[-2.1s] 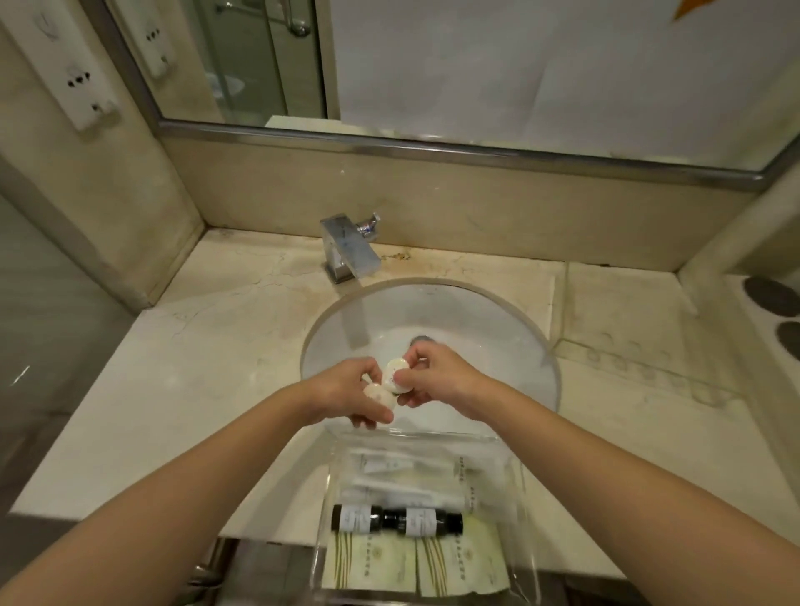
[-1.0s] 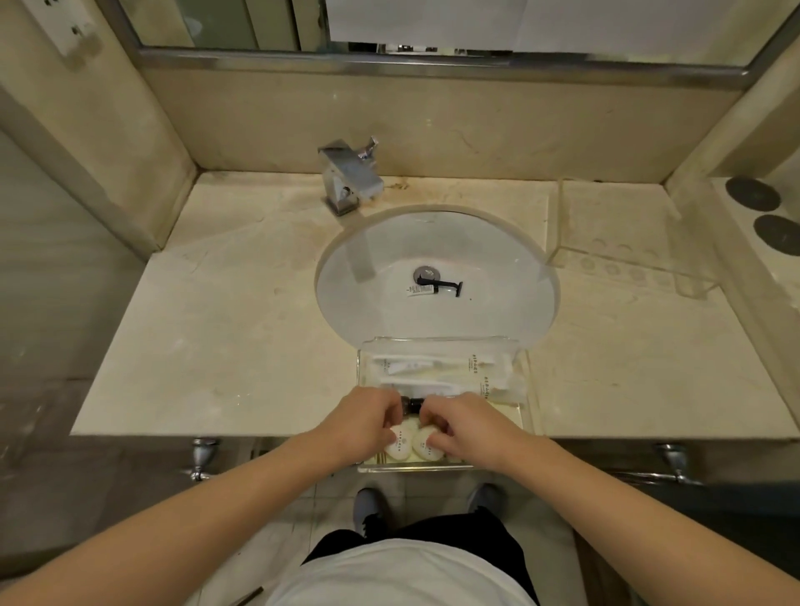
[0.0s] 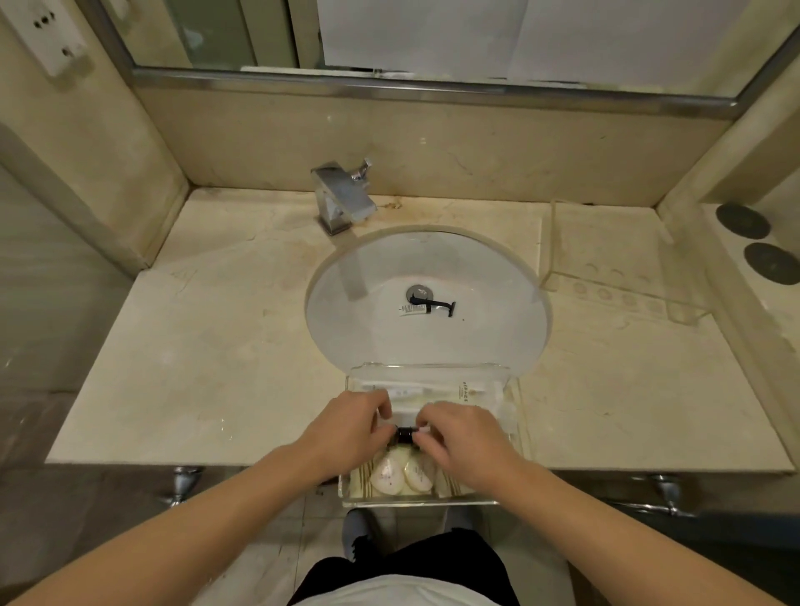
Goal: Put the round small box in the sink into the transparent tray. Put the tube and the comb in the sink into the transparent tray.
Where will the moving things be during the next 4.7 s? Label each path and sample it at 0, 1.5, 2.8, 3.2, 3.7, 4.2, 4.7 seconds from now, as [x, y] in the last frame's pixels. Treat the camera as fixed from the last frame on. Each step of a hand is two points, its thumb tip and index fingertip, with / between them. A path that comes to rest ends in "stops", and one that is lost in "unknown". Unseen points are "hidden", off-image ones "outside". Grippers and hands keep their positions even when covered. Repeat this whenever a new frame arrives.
small white tube with black cap: [416, 309] [418, 312] [465, 340] [479, 380] [486, 445] [488, 466] [484, 478]
black razor-shaped comb: [434, 304] [440, 303] [484, 326] [483, 343] [473, 376] [482, 400] [493, 448]
left hand: [394, 421]/[390, 415] [407, 314]/[410, 307] [448, 343]/[448, 340] [462, 382]/[456, 376] [469, 441]/[474, 435] [467, 453]/[472, 451] [455, 458]/[458, 453]
right hand: [413, 430]/[420, 427] [455, 318]/[451, 325] [494, 337]/[493, 333] [491, 353]/[495, 350] [486, 384]/[491, 381] [498, 409]/[500, 409] [514, 450]/[509, 449]

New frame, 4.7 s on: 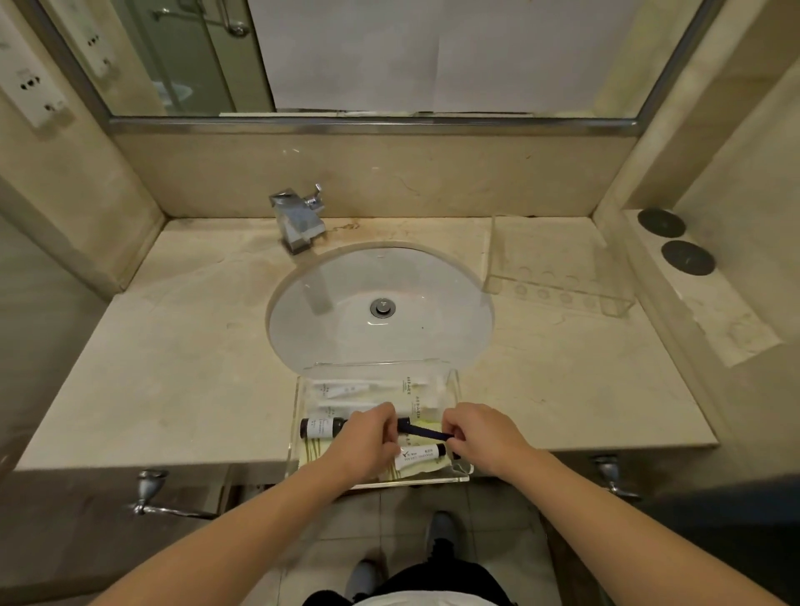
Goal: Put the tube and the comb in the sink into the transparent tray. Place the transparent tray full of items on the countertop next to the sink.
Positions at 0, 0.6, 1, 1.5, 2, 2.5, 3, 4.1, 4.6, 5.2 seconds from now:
small round white box: [333, 465] [333, 465] [333, 465] [333, 465] [333, 465] [325, 459] [401, 396] [521, 340] [518, 327] [520, 324]
small round white box: [363, 460] [363, 460] [363, 460] [363, 460] [363, 460] [357, 458] [428, 400] [542, 347] [538, 334] [541, 331]
small white tube with black cap: [419, 455] [419, 455] [419, 455] [419, 455] [419, 455] [413, 464] [484, 416] [596, 359] [589, 348] [592, 343]
black razor-shaped comb: [429, 434] [422, 446] [419, 449] [419, 449] [419, 449] [414, 453] [484, 405] [593, 354] [587, 343] [590, 339]
transparent tray of toiletries: [379, 424] [379, 424] [379, 424] [379, 424] [383, 427] [381, 427] [441, 383] [531, 346] [528, 338] [531, 334]
left hand: [393, 443]/[395, 438] [401, 452]/[398, 426] [369, 437]/[363, 414] [296, 413]/[287, 402] [296, 412]/[298, 425] [293, 400]/[291, 415] [370, 340]/[369, 354] [486, 301]/[487, 312] [487, 286]/[486, 300] [489, 286]/[497, 314]
right hand: [451, 435]/[446, 435] [453, 441]/[450, 439] [439, 421]/[433, 421] [434, 427]/[434, 425] [452, 395]/[462, 392] [465, 417]/[459, 422] [534, 380]/[526, 388] [631, 334]/[632, 346] [626, 324]/[624, 335] [630, 317]/[625, 332]

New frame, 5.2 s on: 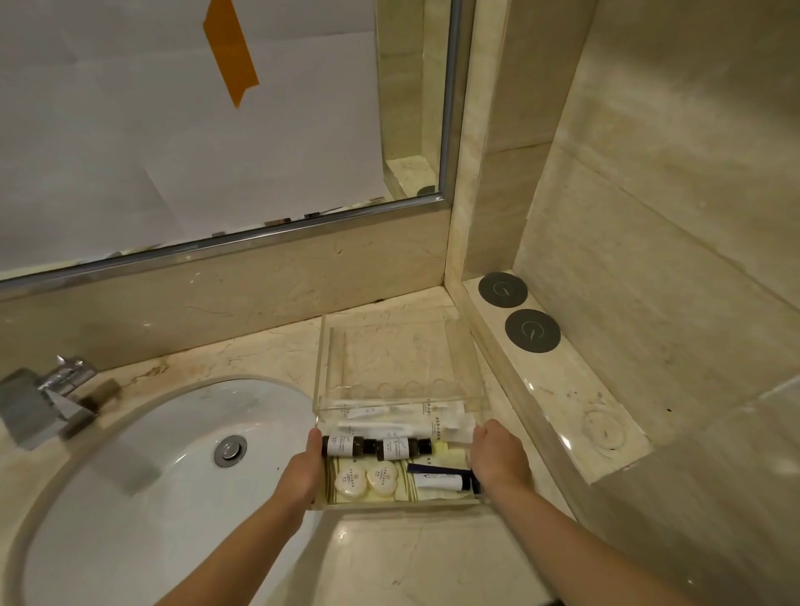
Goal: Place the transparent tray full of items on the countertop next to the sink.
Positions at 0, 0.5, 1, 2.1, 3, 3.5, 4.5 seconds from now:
small round white box: [351, 481] [361, 464] [357, 443] [360, 411] [370, 375] [373, 355] [369, 344]
small round white box: [382, 477] [391, 459] [383, 441] [385, 408] [395, 374] [397, 354] [396, 348]
small white tube with black cap: [441, 481] [447, 453] [432, 445] [431, 410] [437, 370] [436, 346] [438, 338]
black razor-shaped comb: [441, 471] [446, 445] [437, 434] [435, 398] [441, 361] [439, 338] [436, 329]
transparent tray of toiletries: [399, 450] [404, 433] [400, 415] [396, 384] [401, 350] [401, 331] [398, 323]
clear acrylic tray case: [396, 362] [396, 362] [396, 362] [397, 362] [399, 337] [399, 320] [397, 316]
left hand: [314, 429]/[336, 457] [336, 427]/[346, 452] [344, 420]/[339, 439] [344, 400]/[332, 407] [359, 361]/[360, 360] [366, 344]/[366, 347] [357, 338]/[359, 340]
right hand: [485, 423]/[481, 447] [486, 406]/[480, 425] [434, 427]/[466, 427] [441, 387]/[470, 400] [451, 357]/[497, 362] [437, 329]/[479, 337] [403, 336]/[414, 337]

